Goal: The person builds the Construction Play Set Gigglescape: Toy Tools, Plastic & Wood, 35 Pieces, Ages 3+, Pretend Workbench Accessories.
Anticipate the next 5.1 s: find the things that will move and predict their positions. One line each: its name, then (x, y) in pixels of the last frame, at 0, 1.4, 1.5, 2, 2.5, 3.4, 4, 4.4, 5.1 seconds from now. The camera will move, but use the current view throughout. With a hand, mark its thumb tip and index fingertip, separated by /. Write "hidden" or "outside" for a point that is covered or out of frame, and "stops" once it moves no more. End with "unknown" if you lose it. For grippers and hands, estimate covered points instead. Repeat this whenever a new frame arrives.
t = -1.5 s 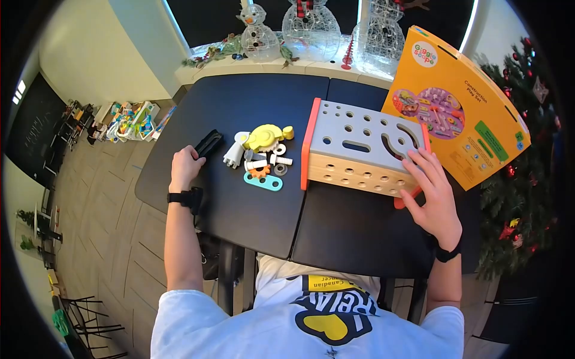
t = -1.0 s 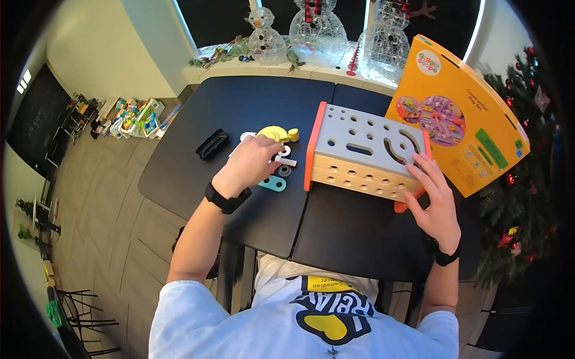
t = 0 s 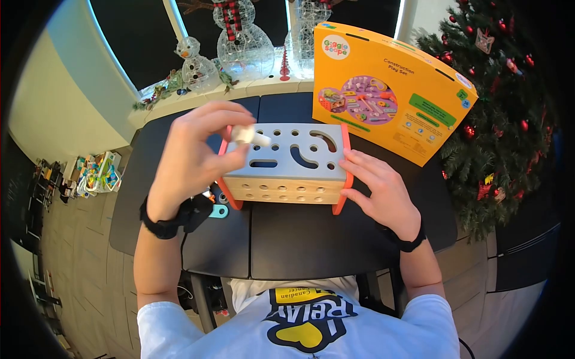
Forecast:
white toy bolt: (250, 136) (338, 157) (336, 159) (336, 160) (338, 161) (337, 162) (338, 164) hidden hidden
left hand: (241, 148)/(248, 120) (336, 159)/(338, 153) (339, 156)/(340, 150) (336, 155)/(342, 147) (331, 154)/(330, 150) (333, 162)/(340, 159) (336, 162)/(337, 157) (334, 158)/(328, 152) (335, 158)/(327, 153)

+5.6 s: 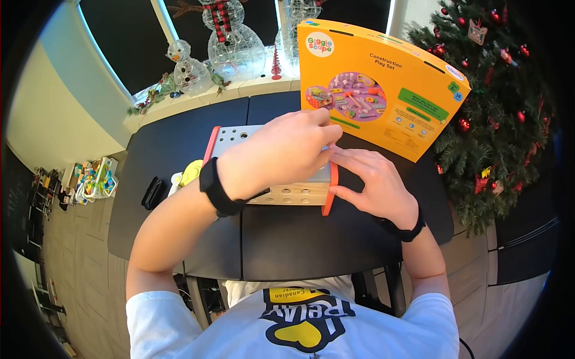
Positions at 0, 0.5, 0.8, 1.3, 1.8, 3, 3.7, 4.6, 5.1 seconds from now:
left hand: (327, 151)/(322, 146) (306, 165)/(312, 166) (325, 158)/(322, 154) (310, 166)/(313, 160) (322, 162)/(310, 154) (314, 169)/(319, 166) (320, 167)/(316, 163) (308, 173)/(321, 170) (313, 170)/(307, 164)

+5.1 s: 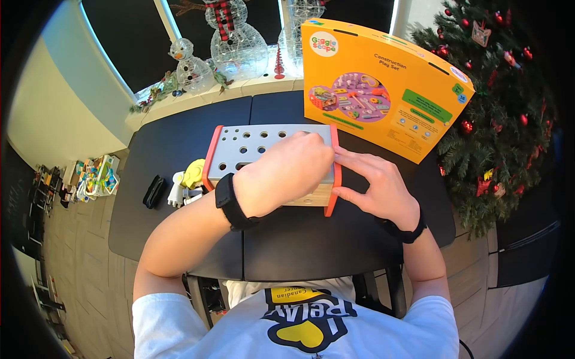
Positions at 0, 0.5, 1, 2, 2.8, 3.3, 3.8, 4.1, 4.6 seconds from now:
wooden toy toolbox with orange ends: (275, 167) (275, 167) (275, 167) (288, 158) (281, 159) stops
white toy bolt: hidden hidden (320, 165) (304, 176) stops
gray toy bolt: hidden hidden hidden hidden (194, 192) (190, 190) (185, 197) (183, 191) (261, 197)
left hand: (317, 171)/(311, 165) (306, 172)/(324, 168) (303, 177)/(316, 164) (244, 160)/(246, 135) (185, 187)/(185, 182) (186, 199)/(188, 193) (181, 203)/(181, 194) (189, 198)/(184, 188) (272, 206)/(268, 192)
right hand: (336, 190)/(336, 156) (338, 189)/(337, 154) (344, 195)/(338, 158) (326, 206)/(333, 172) (330, 205)/(336, 175) stops

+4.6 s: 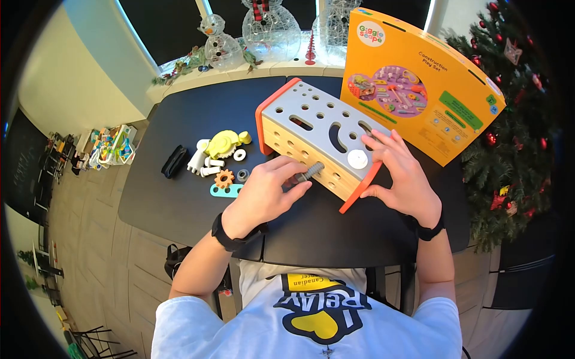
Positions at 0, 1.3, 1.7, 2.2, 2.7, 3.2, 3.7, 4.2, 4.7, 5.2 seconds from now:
wooden toy toolbox with orange ends: (320, 140) (323, 140) (327, 139) (337, 137) (338, 129) (340, 143) (337, 147) (332, 150) (327, 151) (326, 161)
gray toy bolt: (305, 174) (310, 145) stops
left hand: (307, 187)/(305, 172) (276, 135)/(264, 130) (275, 138)/(267, 130) (282, 143)/(278, 109) (282, 143)/(275, 104) (295, 183)/(281, 111) (280, 181)/(277, 117) (265, 128)/(266, 116) (266, 132)/(268, 144) (251, 156)/(247, 149)
right hand: (365, 193)/(376, 163) (359, 220)/(373, 174) (366, 206)/(378, 168) (402, 166)/(394, 148) (409, 146)/(390, 139) (399, 154)/(389, 140) (389, 187)/(385, 155) (402, 139)/(386, 135) (398, 127)/(381, 121) (386, 109)/(372, 109)

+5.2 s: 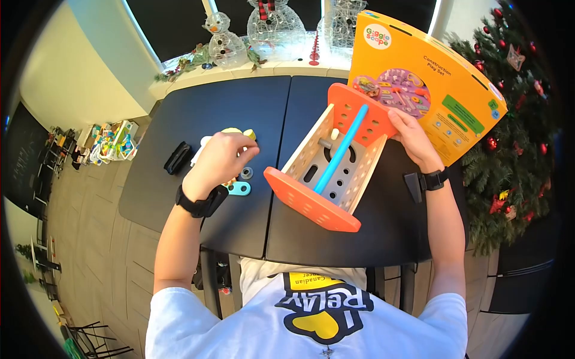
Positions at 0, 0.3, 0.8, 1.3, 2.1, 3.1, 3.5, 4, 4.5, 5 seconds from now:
gray toy nut: (246, 173) (248, 172) (250, 170) (262, 135) (304, 133) (322, 142) (326, 144) stops
left hand: (257, 154)/(253, 147) (253, 173)/(254, 165) (247, 174)/(249, 166) (261, 138)/(266, 129) (308, 157)/(299, 139) (294, 170)/(288, 173) (305, 142)/(298, 144) (309, 143)/(300, 145) stops
right hand: (390, 110)/(377, 111) (378, 102)/(365, 104) (378, 106)/(374, 104) (345, 135)/(345, 109) (316, 138)/(307, 124) (335, 164)/(339, 157) (329, 150)/(332, 147) (323, 143)/(327, 145) (317, 143)/(325, 144) (325, 143)/(326, 146)

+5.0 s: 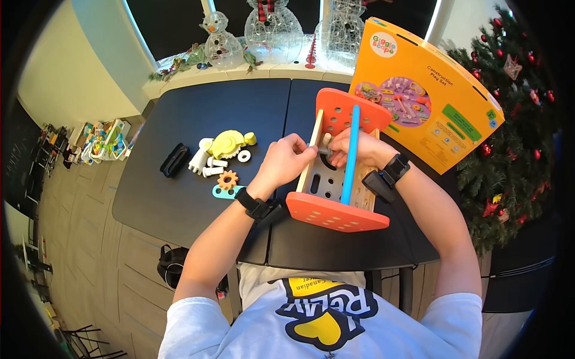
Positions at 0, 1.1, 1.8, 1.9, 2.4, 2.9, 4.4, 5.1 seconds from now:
gray toy nut: (327, 153) (326, 152) (327, 151) (326, 152) (325, 167) stops
left hand: (316, 149)/(303, 154) (316, 149)/(301, 155) (316, 150)/(302, 156) (316, 150)/(302, 156) (316, 167)/(301, 169) stops
right hand: (328, 149)/(328, 151) (325, 144)/(328, 152) (322, 139)/(326, 157) (321, 141)/(324, 155) (320, 156)/(325, 170) stops

